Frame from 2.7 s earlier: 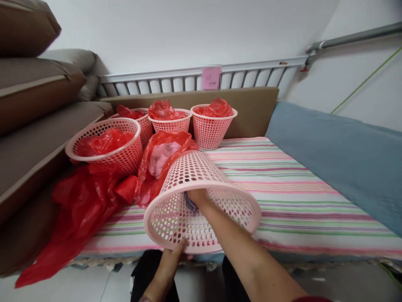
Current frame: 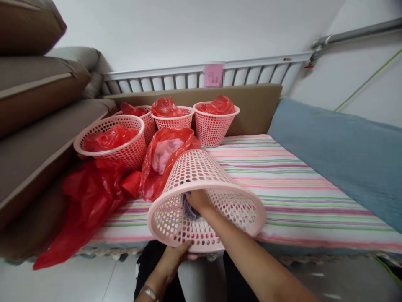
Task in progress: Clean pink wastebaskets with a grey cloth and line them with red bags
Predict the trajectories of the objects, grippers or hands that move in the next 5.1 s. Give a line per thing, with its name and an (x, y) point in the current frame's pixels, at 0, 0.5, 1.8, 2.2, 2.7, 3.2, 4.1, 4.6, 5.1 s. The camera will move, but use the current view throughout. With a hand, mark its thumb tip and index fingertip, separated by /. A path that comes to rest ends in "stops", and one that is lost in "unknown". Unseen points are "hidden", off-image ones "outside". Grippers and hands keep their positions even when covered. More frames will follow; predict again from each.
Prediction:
grey cloth with purple trim: (189, 207) (189, 230) (189, 219) (191, 203) (193, 257) (191, 206) (188, 245) (186, 232) (185, 221)
left hand: (192, 238)/(189, 226) (188, 243)/(185, 227) (179, 231)/(175, 219) (179, 230)/(177, 220) (179, 230)/(178, 221) (187, 235)/(182, 224) (171, 227)/(167, 217) (177, 231)/(175, 220) (177, 228)/(175, 220)
right hand: (187, 193)/(184, 182) (192, 225)/(185, 210) (192, 213)/(187, 200) (184, 182)/(182, 174) (199, 250)/(188, 231) (188, 186)/(186, 177) (193, 244)/(184, 225) unknown

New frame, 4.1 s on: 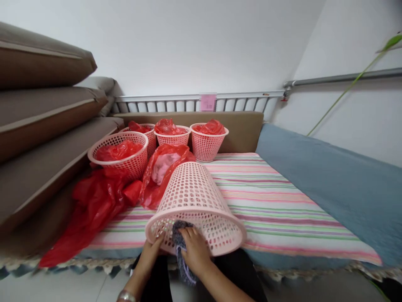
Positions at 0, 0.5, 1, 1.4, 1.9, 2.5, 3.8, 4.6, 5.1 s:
pink perforated wastebasket: (194, 210) (196, 208) (192, 206) (198, 207) (194, 204) (215, 203) (195, 205) stops
grey cloth with purple trim: (181, 249) (180, 237) (180, 227) (180, 250) (181, 208) (201, 236) (192, 215) (187, 208) (187, 216)
left hand: (167, 230)/(164, 224) (172, 234)/(170, 227) (173, 232)/(171, 227) (171, 230)/(171, 227) (173, 230)/(174, 225) (195, 233)/(197, 227) (182, 233)/(175, 225) stops

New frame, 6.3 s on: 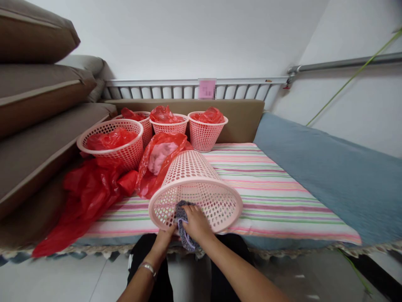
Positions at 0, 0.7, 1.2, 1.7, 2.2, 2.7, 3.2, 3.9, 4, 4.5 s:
pink perforated wastebasket: (194, 193) (196, 194) (194, 193) (193, 195) (192, 193) (190, 195) (186, 197) (212, 211) (213, 215) (202, 234)
grey cloth with purple trim: (185, 228) (184, 197) (184, 227) (177, 218) (179, 201) (199, 246) (262, 248) (323, 261) (325, 262) (236, 208)
left hand: (179, 222)/(174, 212) (180, 225)/(176, 216) (182, 228)/(179, 215) (184, 230)/(182, 219) (183, 232)/(184, 222) (182, 230)/(183, 224) (150, 217)/(141, 209) (225, 217)/(218, 195) (226, 231)/(218, 202) (218, 277)/(212, 243)
right hand: (185, 222)/(182, 209) (181, 178)/(180, 172) (184, 220)/(179, 209) (178, 212)/(174, 200) (177, 190)/(174, 181) (200, 248)/(189, 234) (265, 238)/(251, 216) (318, 242)/(303, 214) (322, 239)/(307, 213) (234, 200)/(240, 181)

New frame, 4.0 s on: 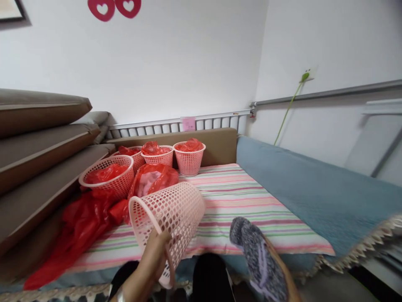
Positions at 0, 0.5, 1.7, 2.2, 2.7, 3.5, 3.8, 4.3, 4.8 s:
pink perforated wastebasket: (169, 224) (160, 239) hidden (162, 238) (165, 241) (168, 245) (166, 255) (169, 257) (158, 245)
grey cloth with purple trim: (256, 258) (194, 220) (197, 224) (137, 257) (200, 225) (137, 260) (204, 231) (168, 249) (187, 234)
left hand: (176, 234)/(175, 214) (164, 268)/(168, 247) unknown
right hand: (251, 237)/(248, 219) (192, 213)/(198, 198) (199, 215)/(199, 201) (148, 266)/(141, 237) (203, 216)/(203, 200) (150, 262)/(140, 234) (206, 224)/(203, 205) (174, 242)/(168, 217) (190, 234)/(184, 212)

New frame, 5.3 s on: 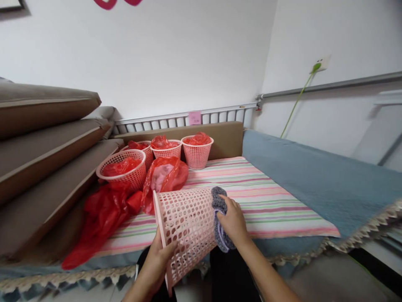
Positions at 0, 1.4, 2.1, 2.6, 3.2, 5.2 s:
pink perforated wastebasket: (187, 231) (194, 214) (188, 228) (192, 224) (190, 238) (192, 239)
grey cloth with purple trim: (220, 218) (169, 241) (221, 216) (171, 244) (223, 219) (229, 217)
left hand: (179, 237)/(170, 215) (181, 259)/(178, 246) (176, 236)/(167, 217) (177, 259)/(172, 234) (181, 246)/(171, 221) (184, 256)/(176, 232)
right hand: (220, 211)/(217, 195) (174, 256)/(161, 227) (221, 211)/(218, 194) (179, 244)/(168, 220) (222, 213)/(218, 196) (230, 207)/(225, 191)

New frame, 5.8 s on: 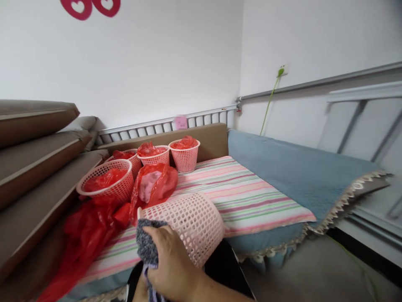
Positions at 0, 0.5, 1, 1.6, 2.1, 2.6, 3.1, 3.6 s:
pink perforated wastebasket: (179, 247) (179, 247) (189, 239) (182, 241) (180, 244) (181, 247) (178, 251) (178, 255)
grey cloth with purple trim: (149, 252) (217, 225) (160, 268) (222, 226) (181, 249) (213, 225) (203, 235) (205, 232)
right hand: (152, 269)/(141, 232) (219, 215)/(214, 198) (165, 251)/(158, 218) (221, 216)/(218, 199) (182, 239)/(176, 210) (213, 219)/(206, 200) (203, 227)/(197, 207) (205, 229)/(196, 209)

